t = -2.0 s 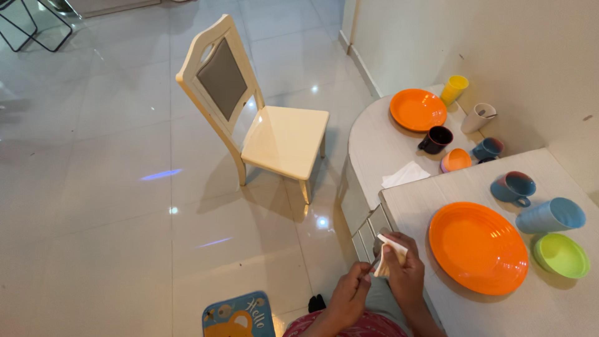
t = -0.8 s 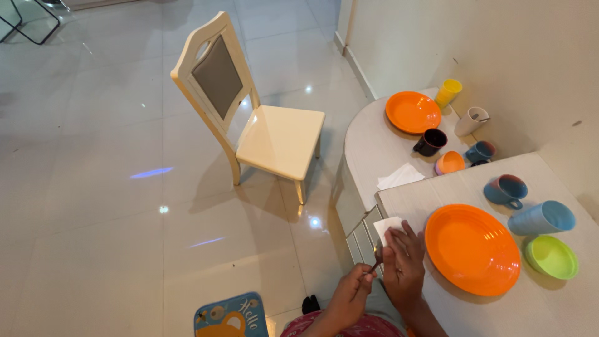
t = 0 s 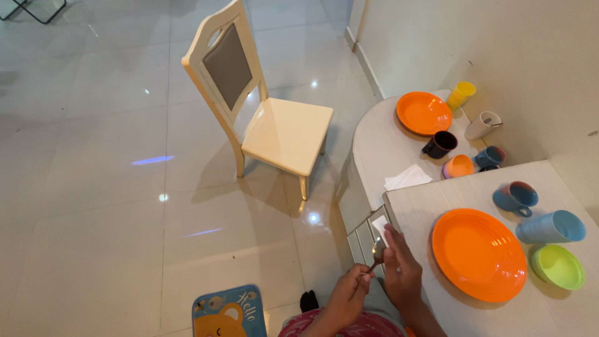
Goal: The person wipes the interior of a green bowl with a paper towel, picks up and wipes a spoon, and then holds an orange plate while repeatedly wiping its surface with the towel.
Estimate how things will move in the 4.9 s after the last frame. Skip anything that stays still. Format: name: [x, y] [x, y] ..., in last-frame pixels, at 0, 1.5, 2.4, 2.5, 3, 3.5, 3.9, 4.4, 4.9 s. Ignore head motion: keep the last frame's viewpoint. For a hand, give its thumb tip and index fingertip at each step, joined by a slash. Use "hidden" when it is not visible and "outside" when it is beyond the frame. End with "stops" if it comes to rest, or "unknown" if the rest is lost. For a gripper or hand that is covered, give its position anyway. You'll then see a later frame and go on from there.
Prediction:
metal spoon: [375, 262] [371, 256] [407, 321] [410, 328] outside outside outside outside outside
folded white paper towel: [381, 228] [379, 253] [416, 298] [424, 313] outside outside outside outside outside
left hand: [369, 276]/[373, 277] [364, 274]/[368, 273] outside outside outside outside outside outside outside
right hand: [389, 249]/[387, 231] [371, 270]/[384, 246] [414, 334]/[418, 298] outside/[427, 317] outside outside outside outside outside

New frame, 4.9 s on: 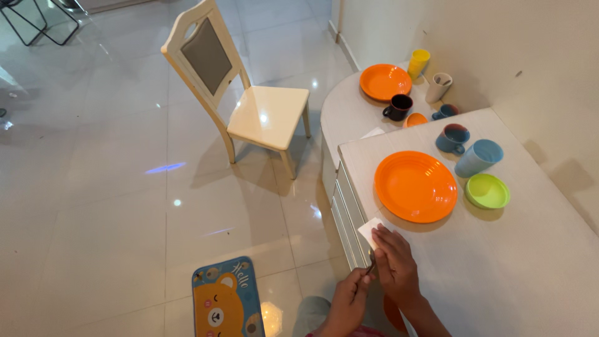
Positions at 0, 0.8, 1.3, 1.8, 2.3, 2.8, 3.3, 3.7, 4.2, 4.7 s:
metal spoon: [373, 262] [375, 263] [376, 263] [373, 260] [373, 271] [377, 262] [369, 267] [368, 260] [357, 255] [352, 246]
folded white paper towel: [371, 232] [369, 242] [376, 237] [377, 251] [372, 244] [381, 238] [371, 248] [368, 231] [352, 229] [355, 223]
left hand: [367, 279]/[373, 279] [368, 278]/[373, 279] [368, 278]/[375, 282] [366, 276]/[370, 279] [371, 282]/[377, 281] [370, 278]/[375, 282] [367, 274]/[372, 277] [363, 273]/[368, 275] [354, 264]/[357, 269] [349, 252]/[354, 257]
right hand: [378, 250]/[375, 236] [369, 263]/[367, 258] [385, 246]/[383, 227] [378, 267]/[383, 244] [381, 259]/[380, 238] [387, 257]/[390, 236] [372, 273]/[382, 241] [373, 254]/[376, 225] [361, 253]/[363, 221] [356, 247]/[362, 218]

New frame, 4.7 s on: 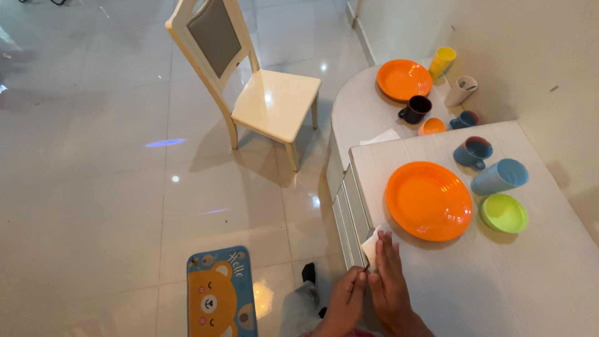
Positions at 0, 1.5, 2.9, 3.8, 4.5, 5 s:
metal spoon: [367, 268] [365, 208] [362, 197] [367, 200] [372, 205] [375, 203]
folded white paper towel: [373, 245] [368, 180] [368, 183] [376, 188] [383, 183] [391, 177]
left hand: [363, 274]/[369, 279] [359, 217]/[362, 219] [363, 205]/[364, 216] [368, 211]/[362, 224] [371, 212]/[367, 224] [373, 214]/[368, 227]
right hand: [373, 272]/[380, 240] [377, 202]/[378, 174] [366, 204]/[369, 183] [364, 216]/[378, 188] [370, 209]/[384, 180] [373, 205]/[397, 176]

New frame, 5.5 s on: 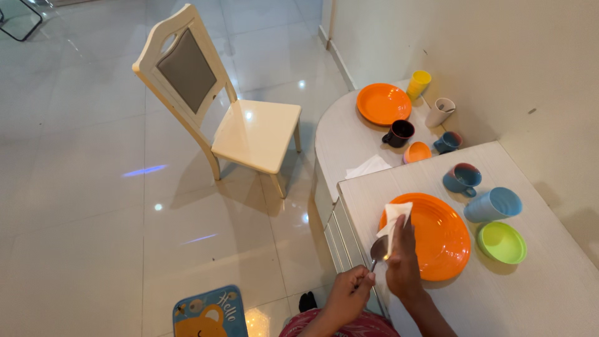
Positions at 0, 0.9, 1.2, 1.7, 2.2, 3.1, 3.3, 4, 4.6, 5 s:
metal spoon: [376, 259] [374, 263] [380, 264] [394, 265] [418, 252] [442, 249] [444, 247] [447, 241] [442, 238] [446, 245]
folded white paper towel: [395, 221] [385, 235] [417, 229] [397, 284] [418, 303] [462, 272] [470, 269] [479, 255] [474, 251] [472, 270]
left hand: [374, 274]/[372, 288] [371, 274]/[371, 286] [374, 275]/[373, 286] [387, 276]/[394, 282] [421, 256]/[425, 259] [444, 267]/[448, 272] [447, 272]/[453, 277] [444, 271]/[447, 277] [450, 274]/[454, 281] [453, 274]/[457, 284]
right hand: [395, 255]/[403, 218] [378, 264]/[388, 235] [414, 251]/[422, 229] [401, 280]/[394, 277] [418, 288]/[411, 288] [472, 271]/[467, 271] [481, 264]/[474, 269] [492, 250]/[480, 254] [480, 246]/[476, 248] [474, 265]/[478, 265]

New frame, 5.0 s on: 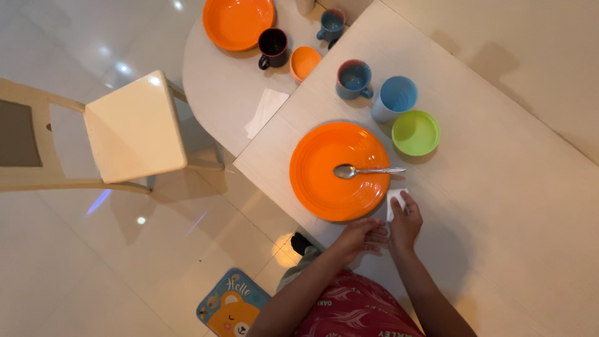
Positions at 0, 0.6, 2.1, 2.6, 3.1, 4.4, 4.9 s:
folded white paper towel: [395, 202] [327, 247] outside outside [167, 317] [96, 176] [120, 111]
left hand: [376, 220]/[383, 225] [328, 248]/[333, 251] outside outside [151, 333]/[158, 319] [90, 189]/[103, 192] [111, 111]/[123, 117]
right hand: [395, 198]/[401, 192] [333, 255]/[337, 236] outside/[301, 330] outside/[257, 330] [172, 315]/[173, 308] [94, 174]/[100, 174] [118, 109]/[126, 112]

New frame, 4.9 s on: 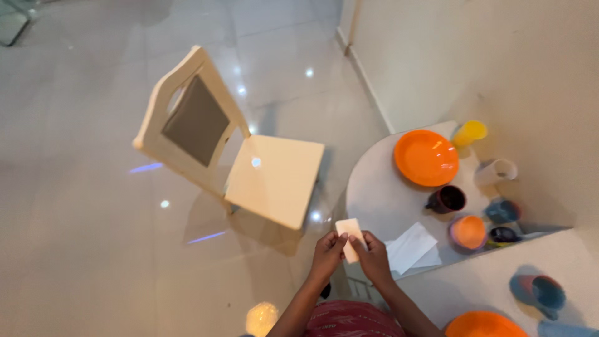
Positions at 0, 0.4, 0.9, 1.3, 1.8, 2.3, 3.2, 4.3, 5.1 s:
folded white paper towel: [350, 238] [375, 221] [370, 209] [370, 182] [387, 156] [394, 163] [404, 167] [396, 170] [400, 182]
orange plastic plate: [426, 158] [426, 158] [426, 158] [426, 158] [426, 158] [426, 158] [402, 156] [387, 159] [381, 165]
left hand: [345, 235]/[348, 242] [365, 219]/[367, 224] [362, 205]/[363, 212] [363, 178]/[364, 185] [377, 145]/[375, 150] [381, 139]/[379, 141] [389, 137]/[383, 124] [378, 141]/[377, 136] [361, 157]/[360, 145]
right hand: [352, 238]/[350, 238] [376, 220]/[372, 221] [371, 208]/[367, 209] [372, 181]/[368, 186] [389, 154]/[386, 156] [396, 159]/[392, 164] [407, 165]/[403, 170] [398, 166]/[393, 173] [400, 180]/[399, 183]

